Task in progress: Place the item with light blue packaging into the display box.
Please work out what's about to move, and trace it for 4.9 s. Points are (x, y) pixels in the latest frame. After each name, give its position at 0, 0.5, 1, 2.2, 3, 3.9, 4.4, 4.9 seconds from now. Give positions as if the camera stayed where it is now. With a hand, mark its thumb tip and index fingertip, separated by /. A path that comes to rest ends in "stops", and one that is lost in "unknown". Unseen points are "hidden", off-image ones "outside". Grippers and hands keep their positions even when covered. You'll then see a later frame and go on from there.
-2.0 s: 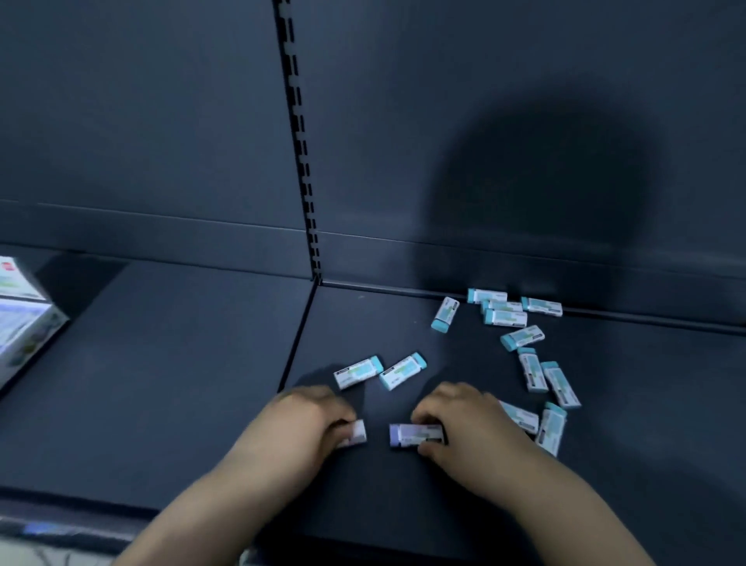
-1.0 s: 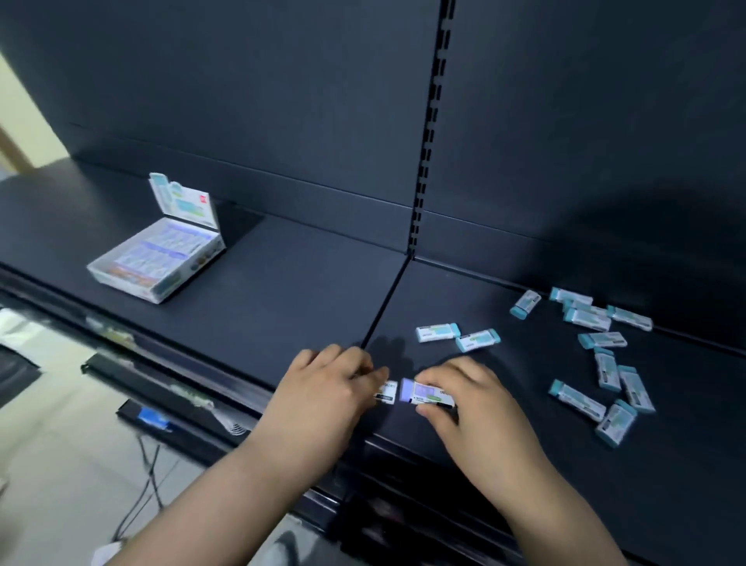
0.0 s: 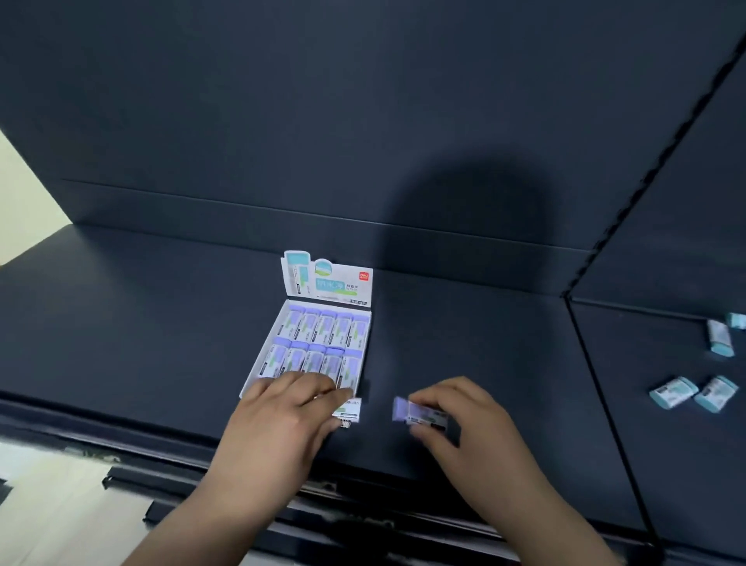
purple eraser: (346, 410) (290, 388) (296, 398) (287, 395) (277, 393) stops
purple eraser: (418, 413) (342, 383) (320, 398) (312, 400) (326, 402) stops
left hand: (337, 420)/(347, 399) (273, 401)/(285, 376) (267, 420)/(278, 401) (263, 390)/(282, 382) (625, 466)/(628, 384) outside outside outside
right hand: (410, 425)/(404, 409) (331, 396)/(327, 373) (306, 393)/(309, 381) (293, 400)/(316, 377) (706, 523)/(723, 426) outside outside outside

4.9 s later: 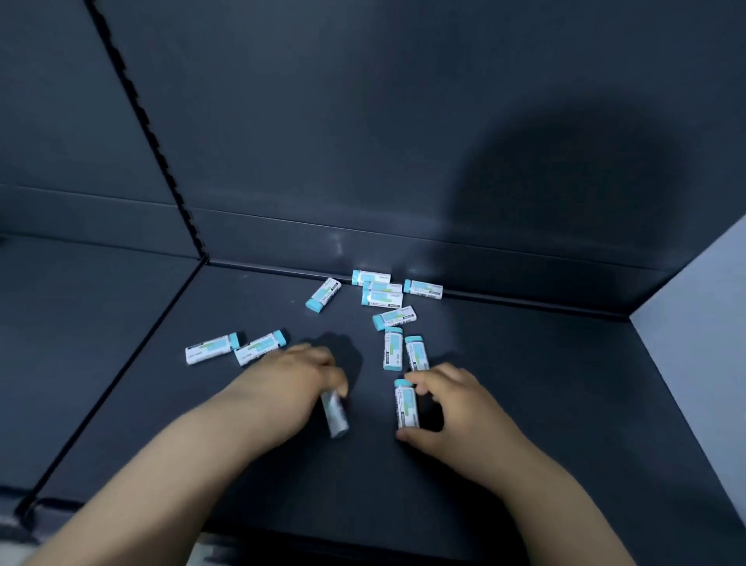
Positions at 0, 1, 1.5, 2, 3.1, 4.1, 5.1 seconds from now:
light blue eraser: (335, 412) (341, 398) (171, 329) (37, 360) outside outside outside
light blue eraser: (406, 405) (380, 407) (203, 333) (46, 369) outside outside outside
left hand: (312, 381)/(358, 380) (354, 424)/(356, 350) (162, 381)/(165, 302) (10, 414)/(21, 329) outside outside (59, 415)/(89, 334)
right hand: (390, 428)/(394, 366) (364, 438)/(365, 370) (182, 365)/(194, 294) outside/(42, 322) outside outside (83, 453)/(145, 378)

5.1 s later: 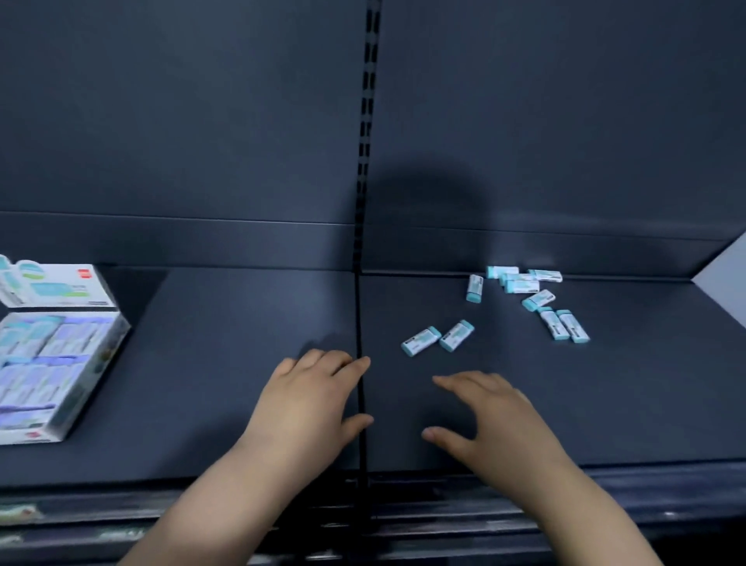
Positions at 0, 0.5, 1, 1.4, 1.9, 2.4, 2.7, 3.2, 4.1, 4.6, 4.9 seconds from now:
light blue eraser: (421, 341) (424, 339) (441, 337) (440, 345) (442, 347) (446, 346) (444, 345) (333, 345) outside outside outside
light blue eraser: (457, 335) (457, 335) (473, 339) (480, 347) (508, 346) (514, 351) (495, 352) (352, 340) (48, 329) outside outside
left hand: (382, 402)/(376, 334) (421, 356)/(425, 317) (436, 335)/(434, 321) (431, 353)/(428, 357) (425, 356)/(427, 325) (441, 360)/(441, 319) (448, 366)/(439, 315) (348, 370)/(341, 306) (8, 408)/(6, 351) outside outside
right hand: (419, 427)/(425, 364) (448, 366)/(473, 322) (460, 362)/(457, 318) (476, 367)/(464, 316) (500, 365)/(488, 324) (502, 365)/(479, 314) (480, 371)/(468, 323) (343, 369)/(337, 312) (73, 372)/(87, 302) outside outside/(1, 320)

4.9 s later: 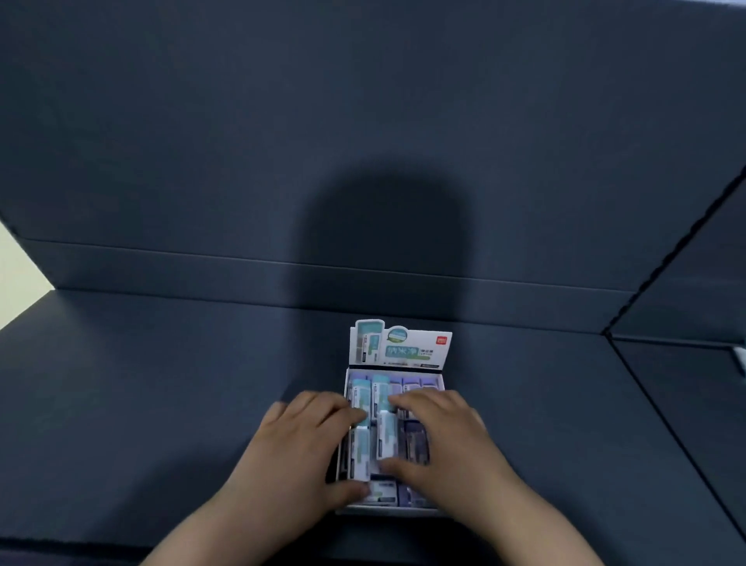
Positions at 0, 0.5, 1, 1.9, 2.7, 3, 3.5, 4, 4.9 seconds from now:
light blue eraser: outside outside outside outside outside outside outside outside (665, 472)
light blue eraser: outside outside outside outside outside outside outside outside (705, 473)
left hand: (375, 511)/(366, 425) (460, 474)/(464, 415) outside outside outside outside outside outside (699, 506)/(650, 416)
right hand: (374, 457)/(380, 385) (498, 452)/(508, 402) outside outside outside outside outside outside (705, 520)/(672, 431)

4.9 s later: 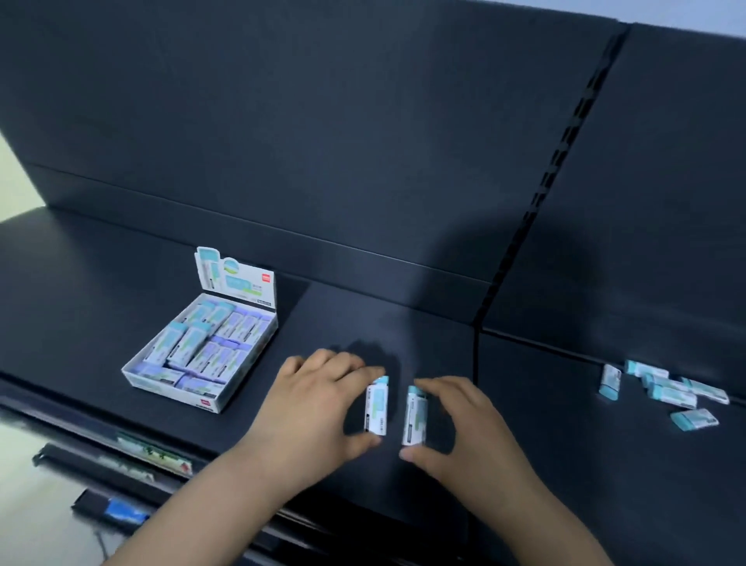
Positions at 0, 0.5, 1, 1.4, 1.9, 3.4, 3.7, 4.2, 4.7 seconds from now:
light blue eraser: (377, 406) (275, 348) (217, 310) (214, 313) hidden hidden hidden hidden hidden
light blue eraser: (415, 417) (317, 377) (240, 316) (230, 318) hidden hidden hidden hidden hidden
light blue eraser: (695, 419) (695, 419) (695, 419) (695, 419) (695, 419) (695, 419) (691, 420) (720, 457) (705, 465)
left hand: (388, 437)/(391, 362) (273, 386)/(278, 323) (218, 329)/(239, 275) (201, 320)/(222, 264) (243, 345)/(267, 290) (620, 480)/(617, 421) (632, 511)/(622, 448) (709, 487)/(703, 421) (732, 491)/(730, 405)
right hand: (396, 454)/(405, 379) (298, 409)/(315, 343) (218, 331)/(253, 283) (210, 340)/(249, 294) (236, 353)/(277, 304) (681, 487)/(698, 453) (678, 429)/(699, 417) (729, 442)/(730, 450) (723, 446)/(696, 446)

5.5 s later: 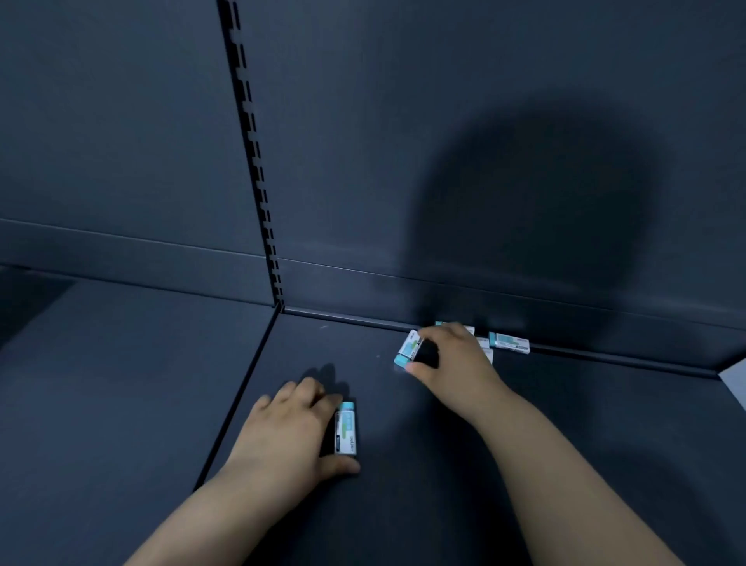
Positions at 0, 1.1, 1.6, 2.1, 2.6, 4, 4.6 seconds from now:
light blue eraser: (345, 428) (350, 442) (352, 451) (347, 462) (327, 473) outside outside
light blue eraser: (409, 349) (405, 449) (399, 453) (401, 470) (362, 479) outside outside
left hand: (367, 453)/(351, 377) (370, 463)/(372, 383) (372, 474)/(372, 390) (363, 492)/(373, 402) (341, 514)/(361, 418) outside outside
right hand: (407, 362)/(415, 332) (427, 438)/(381, 415) (387, 485)/(390, 415) (382, 508)/(400, 416) (333, 511)/(357, 425) outside outside

